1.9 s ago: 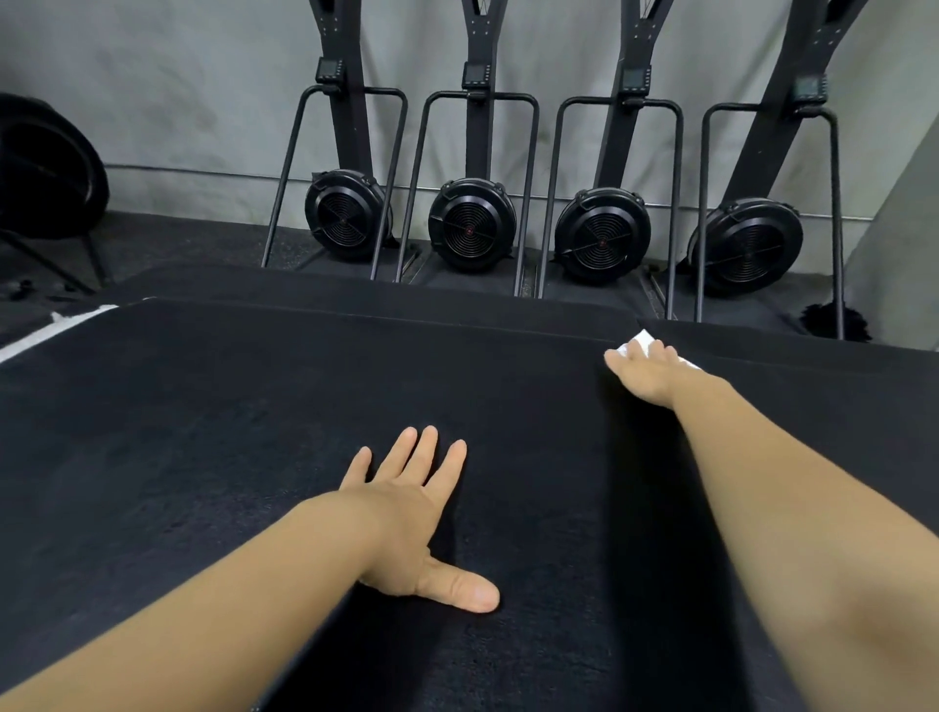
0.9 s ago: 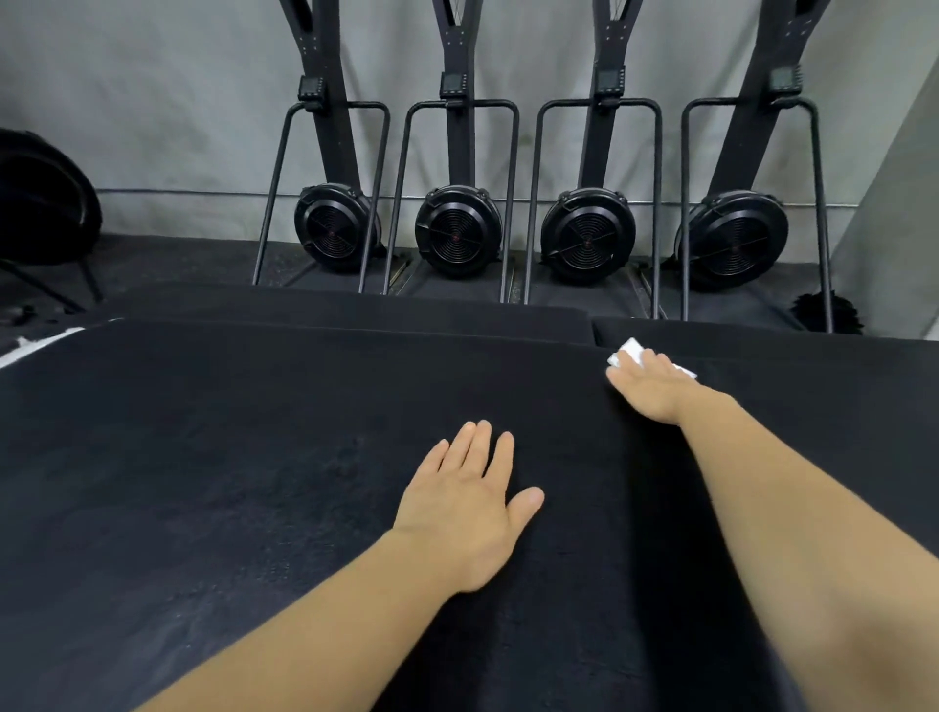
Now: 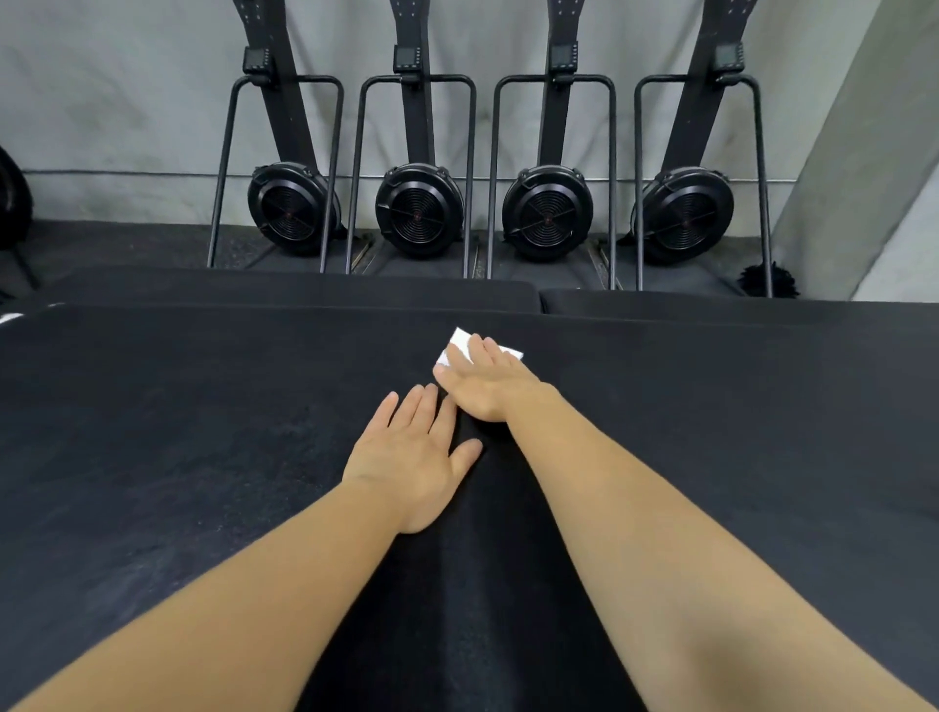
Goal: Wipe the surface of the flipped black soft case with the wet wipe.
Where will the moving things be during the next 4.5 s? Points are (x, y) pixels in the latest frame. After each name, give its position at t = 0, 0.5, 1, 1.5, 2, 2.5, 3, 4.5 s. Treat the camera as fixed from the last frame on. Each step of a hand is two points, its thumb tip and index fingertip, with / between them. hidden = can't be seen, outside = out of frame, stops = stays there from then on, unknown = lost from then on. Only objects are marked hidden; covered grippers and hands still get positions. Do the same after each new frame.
white folded wet wipe: (469, 349) (649, 336) (513, 376) (639, 357) (559, 391) (566, 385) (659, 386) (507, 444)
left hand: (474, 438)/(452, 382) (469, 440)/(449, 386) (472, 437)/(453, 385) (469, 438)/(449, 384) (472, 438)/(450, 386) (470, 436)/(449, 385) (470, 436)/(449, 385) (450, 456)/(447, 387)
right hand: (441, 364)/(452, 343) (621, 343)/(632, 334) (468, 382)/(487, 373) (611, 370)/(623, 362) (516, 403)/(531, 395) (536, 401)/(544, 384) (608, 393)/(637, 384) (451, 466)/(485, 427)

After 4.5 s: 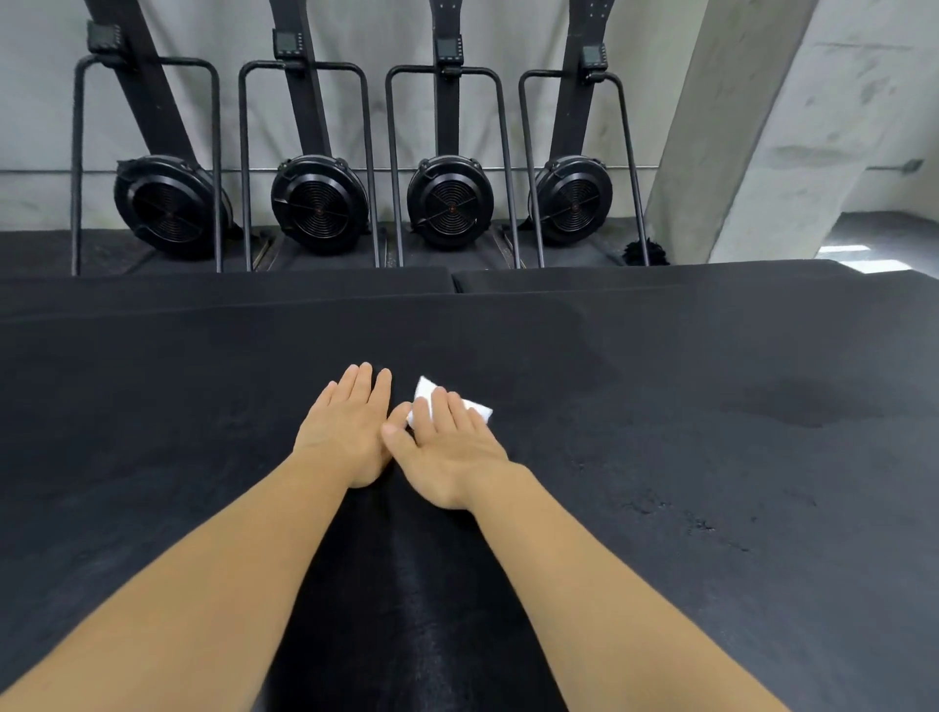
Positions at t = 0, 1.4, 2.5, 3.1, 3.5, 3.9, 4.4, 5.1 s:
white folded wet wipe: (440, 402) (419, 438) (405, 473) (594, 436) (435, 476) (514, 452) (544, 467) (566, 484)
left hand: (390, 424)/(380, 363) (328, 456)/(316, 475) (335, 503)/(321, 451) (343, 477)/(319, 443) (343, 490)/(327, 455) (341, 476)/(321, 438) (342, 477)/(321, 451) (336, 479)/(319, 453)
right hand: (394, 425)/(419, 393) (384, 475)/(399, 426) (365, 503)/(379, 462) (546, 459)/(564, 430) (363, 517)/(409, 463) (485, 478)/(488, 465) (486, 494)/(519, 461) (539, 515)/(540, 491)

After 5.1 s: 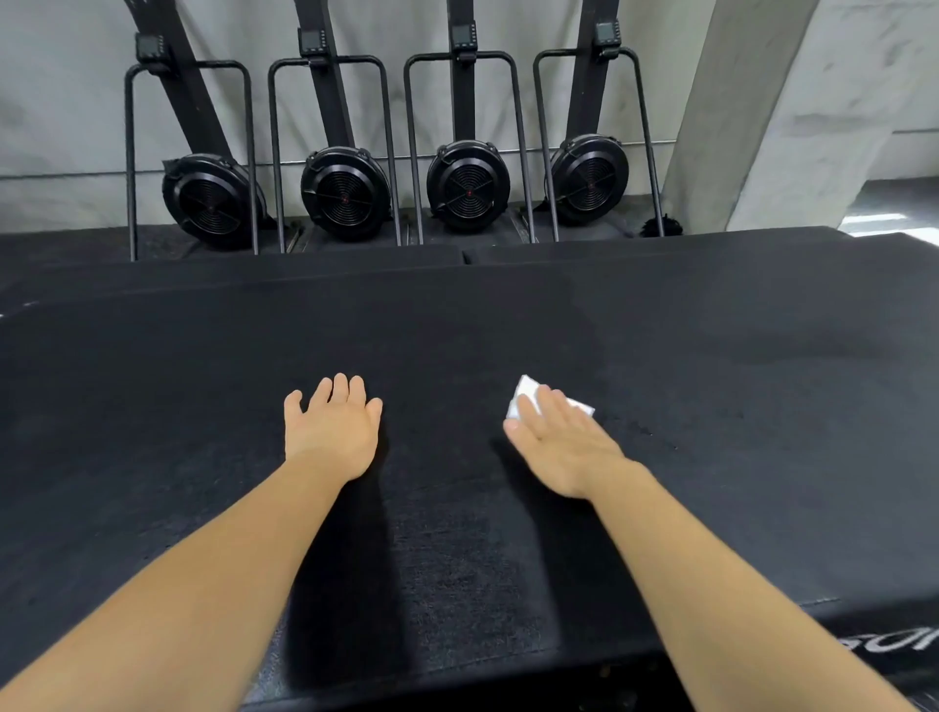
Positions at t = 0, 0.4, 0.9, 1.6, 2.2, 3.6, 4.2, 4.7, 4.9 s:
white folded wet wipe: (538, 401) (537, 409) (431, 459) (512, 458) (562, 467) (616, 482) (418, 563) (639, 524) (545, 559)
left hand: (365, 399)/(352, 384) (363, 398)/(353, 396) (352, 441)/(353, 449) (359, 476)/(339, 442) (359, 480)/(335, 453) (360, 479)/(334, 449) (354, 485)/(330, 512) (395, 526)/(354, 498) (395, 525)/(355, 495)
right hand: (515, 419)/(521, 410) (490, 428)/(514, 410) (394, 493)/(411, 442) (457, 485)/(493, 446) (533, 496)/(538, 470) (575, 514)/(584, 483) (365, 627)/(396, 536) (595, 559)/(612, 521) (480, 611)/(519, 532)

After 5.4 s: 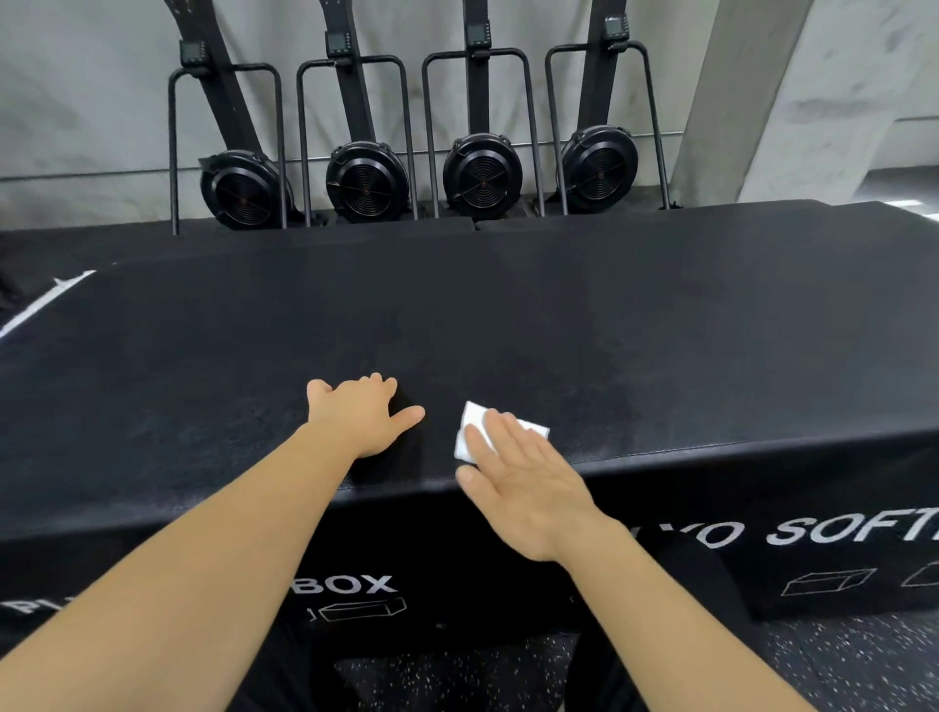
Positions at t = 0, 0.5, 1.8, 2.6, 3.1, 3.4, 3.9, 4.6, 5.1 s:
white folded wet wipe: (490, 432) (580, 428) (651, 412) (663, 396) (602, 399) (518, 407) (665, 371) (507, 385) (681, 346)
left hand: (417, 402)/(387, 386) (417, 400)/(387, 387) (450, 385)/(440, 365) (451, 387)/(441, 368) (451, 387)/(439, 377) stops
right hand: (463, 464)/(467, 418) (535, 460)/(558, 415) (610, 427)/(625, 428) (657, 420)/(644, 412) (553, 419)/(580, 396) (489, 431)/(500, 393) (662, 389)/(655, 383) (477, 404)/(486, 375) (656, 364)/(664, 347)

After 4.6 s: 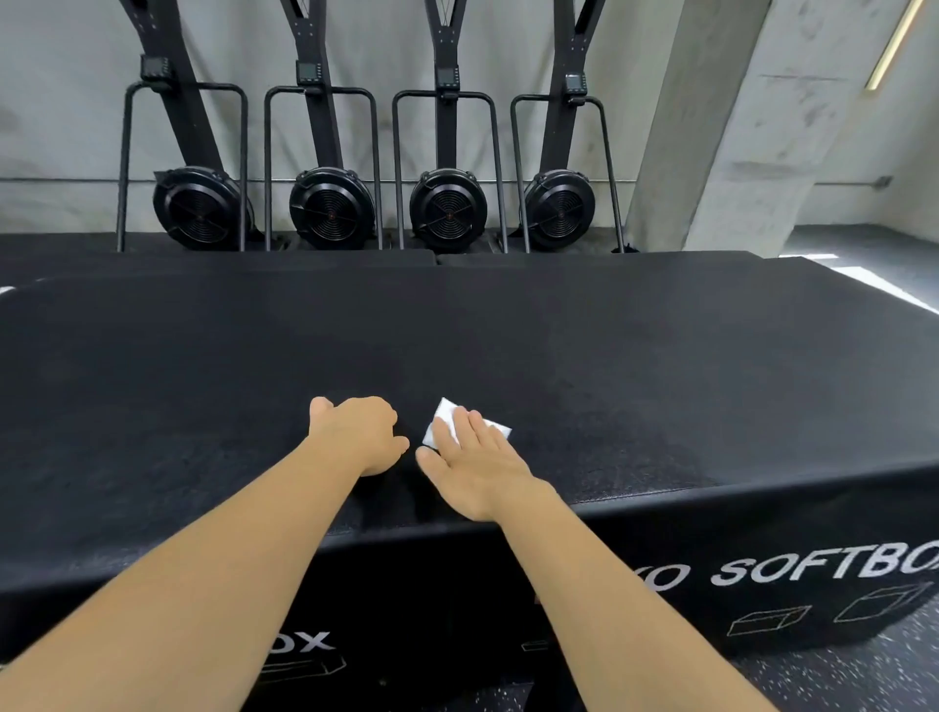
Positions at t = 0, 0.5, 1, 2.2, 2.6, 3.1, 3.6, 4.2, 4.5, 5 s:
white folded wet wipe: (458, 426) (628, 389) (493, 400) (494, 389) (542, 365) (600, 362) (500, 367) (604, 341) (532, 348) (527, 335)
left hand: (403, 426)/(388, 420) (402, 429)/(388, 416) (403, 427)/(389, 419) (401, 426)/(389, 437) (401, 427)/(388, 436) (415, 408)/(399, 414) (456, 348)/(436, 345) (467, 352)/(446, 337) stops
right hand: (426, 447)/(438, 414) (605, 406)/(613, 388) (450, 414)/(476, 399) (453, 404)/(478, 383) (523, 378)/(527, 370) (566, 370)/(582, 364) (482, 385)/(485, 361) (575, 351)/(587, 342) (501, 357)/(516, 346) (519, 346)/(512, 339)

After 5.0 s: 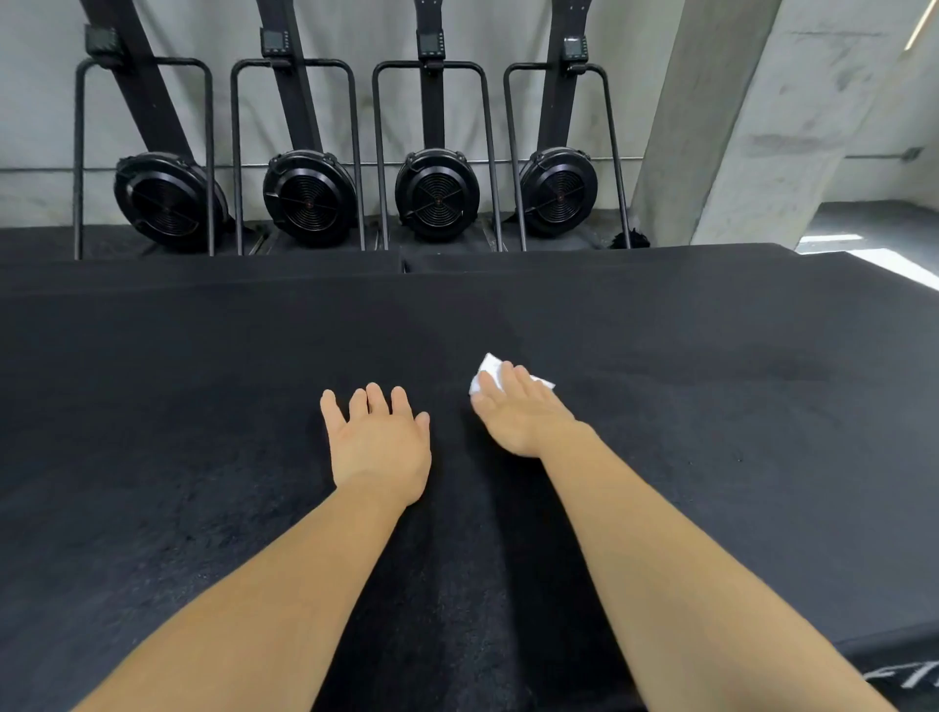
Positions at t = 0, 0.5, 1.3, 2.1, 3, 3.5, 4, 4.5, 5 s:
white folded wet wipe: (500, 377) (576, 363) (545, 337) (442, 332) (536, 322) (493, 315) (569, 312) (436, 319) (553, 304)
left hand: (417, 412)/(394, 383) (417, 411)/(393, 380) (419, 397)/(392, 425) (444, 390)/(434, 354) (445, 372)/(417, 345) stops
right hand: (487, 396)/(482, 381) (538, 374)/(559, 361) (531, 352)/(532, 340) (414, 336)/(416, 334) (500, 332)/(520, 316) (482, 329)/(480, 330) (537, 321)/(553, 310) (413, 333)/(420, 314) (536, 313)/(540, 311)

